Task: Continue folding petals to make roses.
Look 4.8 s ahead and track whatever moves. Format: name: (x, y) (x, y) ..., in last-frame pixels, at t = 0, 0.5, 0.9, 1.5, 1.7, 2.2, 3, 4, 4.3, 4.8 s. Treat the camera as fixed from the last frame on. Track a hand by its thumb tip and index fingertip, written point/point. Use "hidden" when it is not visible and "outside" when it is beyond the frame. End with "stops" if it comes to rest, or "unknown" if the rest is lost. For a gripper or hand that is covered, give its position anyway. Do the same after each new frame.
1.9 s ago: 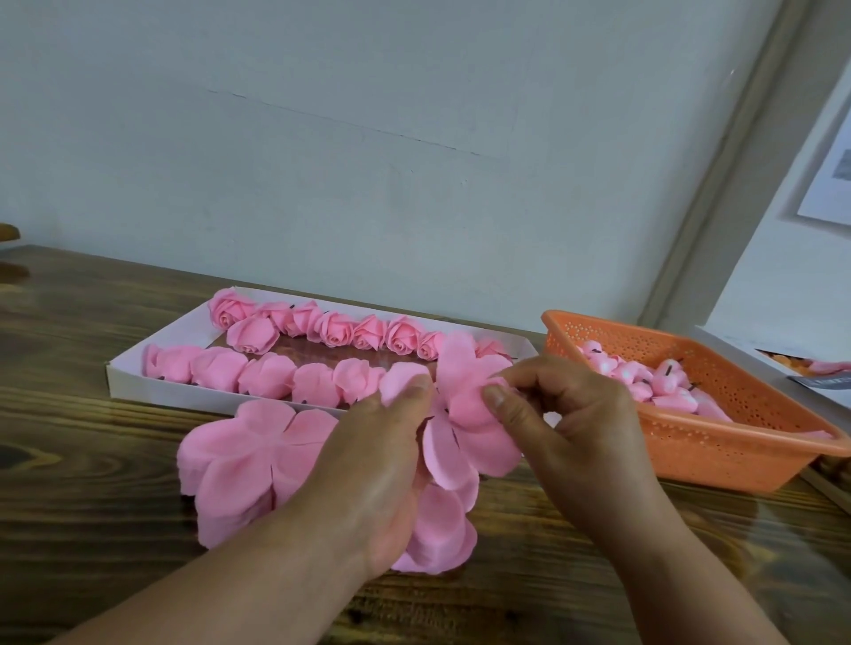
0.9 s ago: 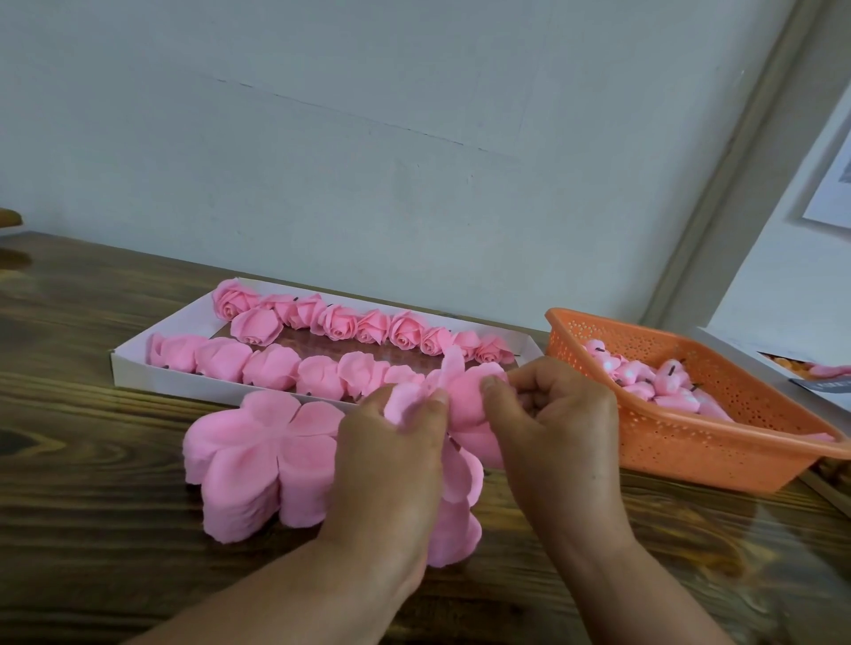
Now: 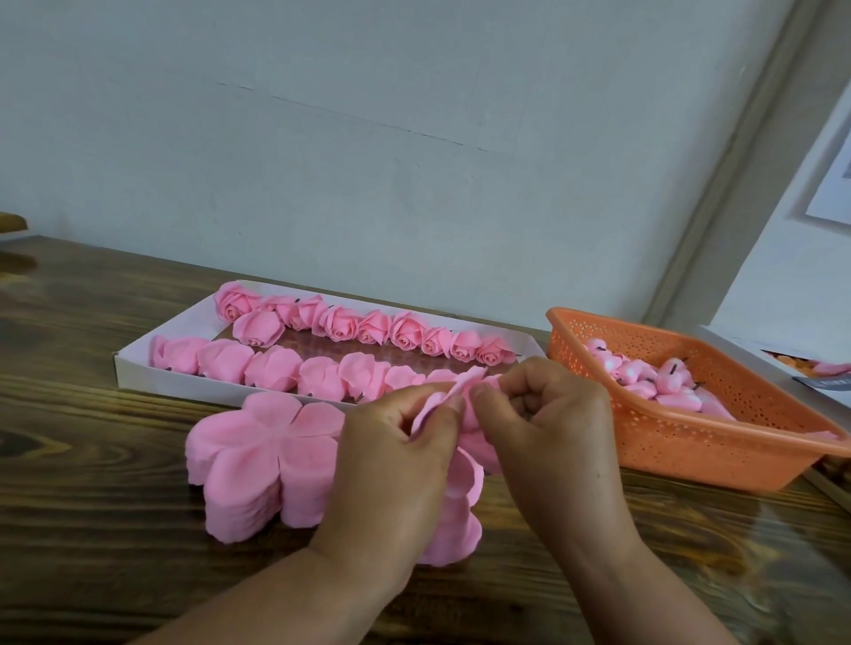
pink artificial rose: (460, 410) (462, 424) (469, 426) (463, 418) (470, 423) (483, 435) (478, 435) (465, 439) (466, 440) (469, 452)
left hand: (461, 392)/(496, 400) (485, 433)/(499, 426) (470, 464)/(501, 437) (460, 428)/(485, 393) (462, 426)/(483, 417) (483, 432)/(502, 443) (481, 447)/(497, 454) (448, 400)/(473, 454) (461, 405)/(477, 457) (456, 432)/(482, 467)
right hand: (471, 385)/(481, 413) (475, 399)/(465, 391) (481, 401)/(467, 405) (473, 396)/(468, 414) (463, 444)/(464, 391) (486, 441)/(479, 414) (486, 439)/(471, 403) (464, 436)/(463, 425) (466, 444)/(460, 423) (468, 441)/(484, 434)

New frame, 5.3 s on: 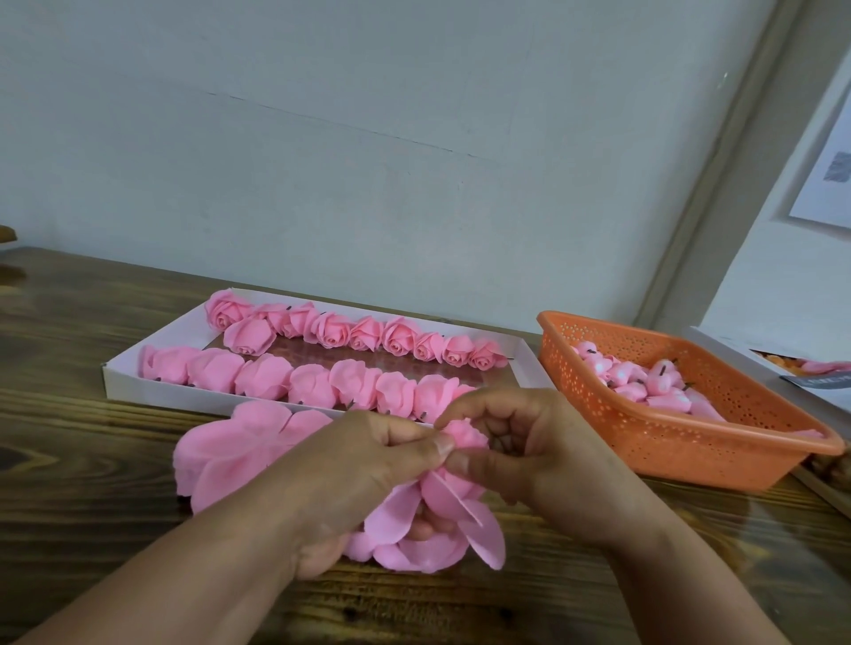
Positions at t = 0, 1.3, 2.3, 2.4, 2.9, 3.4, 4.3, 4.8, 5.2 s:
pink artificial rose: (452, 472) (454, 466) (455, 461) (457, 461) (475, 468) (478, 489) (493, 448) (473, 455) (484, 442)
left hand: (459, 443)/(472, 479) (457, 394)/(473, 465) (456, 429)/(460, 444) (454, 429)/(460, 449) (467, 470)/(537, 420) (482, 484)/(491, 497) (465, 455)/(500, 461) (459, 427)/(477, 417) (446, 442)/(469, 387)
right hand: (439, 462)/(427, 439) (439, 452)/(429, 431) (451, 414)/(468, 426) (460, 413)/(470, 431) (478, 417)/(484, 432) (474, 441)/(481, 455) (499, 408)/(511, 425) (473, 416)/(488, 437) (493, 406)/(505, 423)

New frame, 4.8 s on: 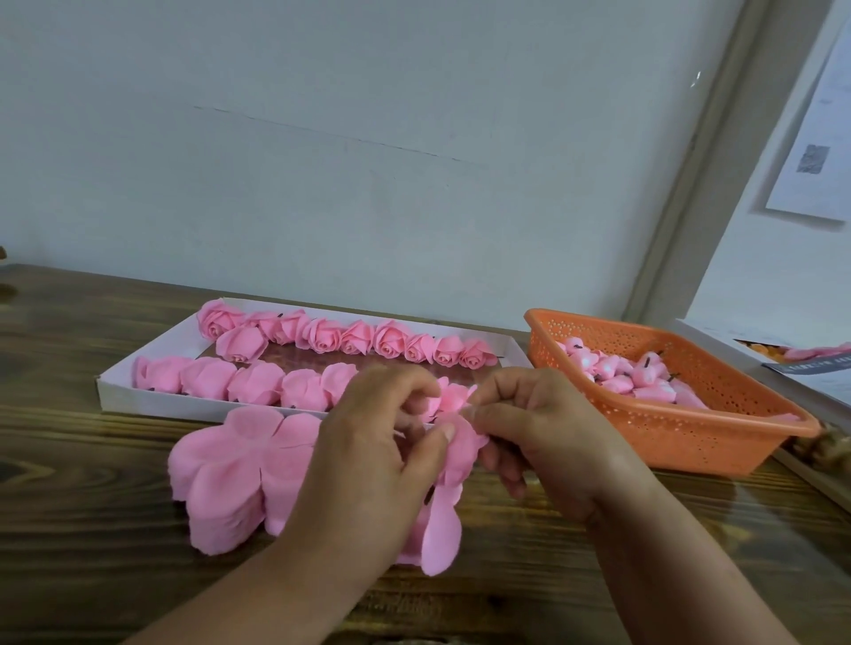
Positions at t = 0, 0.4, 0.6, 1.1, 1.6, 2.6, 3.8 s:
pink artificial rose: (457, 448) (468, 436) (470, 439) (463, 455) (454, 453) (448, 438) (444, 422)
left hand: (443, 422)/(457, 410) (432, 438)/(452, 383) (437, 463)/(464, 458) (457, 469)/(476, 454) (444, 436)/(454, 429) (432, 432)/(462, 427) (450, 429)/(452, 434)
right hand: (458, 412)/(471, 430) (478, 401)/(488, 417) (479, 401)/(492, 417) (465, 416)/(475, 431) (457, 418)/(465, 434) (461, 424)/(461, 434) (466, 362)/(460, 375)

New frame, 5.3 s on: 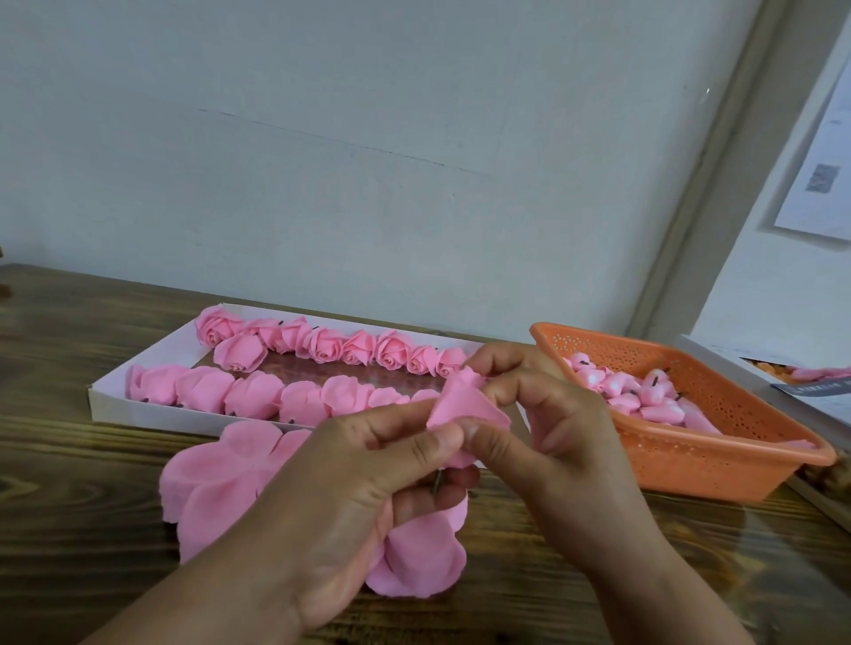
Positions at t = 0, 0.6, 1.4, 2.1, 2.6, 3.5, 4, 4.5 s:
pink artificial rose: (464, 415) (466, 431) (446, 403) (459, 417) (458, 414) (438, 458) (422, 529) (397, 427)
left hand: (464, 445)/(486, 434) (458, 430)/(484, 427) (425, 405)/(464, 408) (452, 435)/(479, 413) (454, 433)/(474, 396) (425, 389)/(434, 453) unknown
right hand: (452, 428)/(472, 431) (468, 381)/(475, 428) (455, 407)/(460, 412) (473, 405)/(482, 362) (463, 402)/(479, 434) (445, 439)/(458, 463) (410, 482)/(425, 496) (398, 431)/(404, 432)

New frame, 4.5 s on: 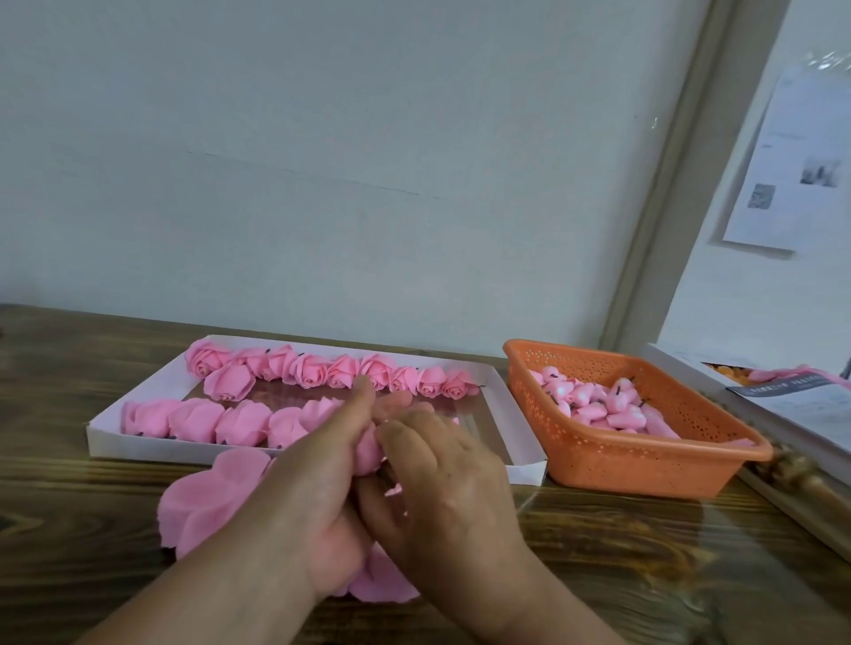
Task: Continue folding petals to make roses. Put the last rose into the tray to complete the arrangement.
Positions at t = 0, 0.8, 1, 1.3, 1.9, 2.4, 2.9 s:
pink artificial rose: (368, 448) (429, 444) (427, 405) (451, 390) (478, 437) (481, 452) (484, 446)
left hand: (303, 314)/(362, 326) (460, 396)/(484, 427) (455, 402)/(469, 423) (494, 399)/(491, 397) (437, 383)/(432, 378) (445, 414)/(449, 425) (462, 345)/(459, 377)
right hand: (371, 451)/(377, 452) (410, 483)/(420, 475) (441, 421)/(448, 373) (450, 397)/(436, 383) (478, 412)/(471, 418) (474, 432)/(469, 435) (470, 401)/(474, 401)

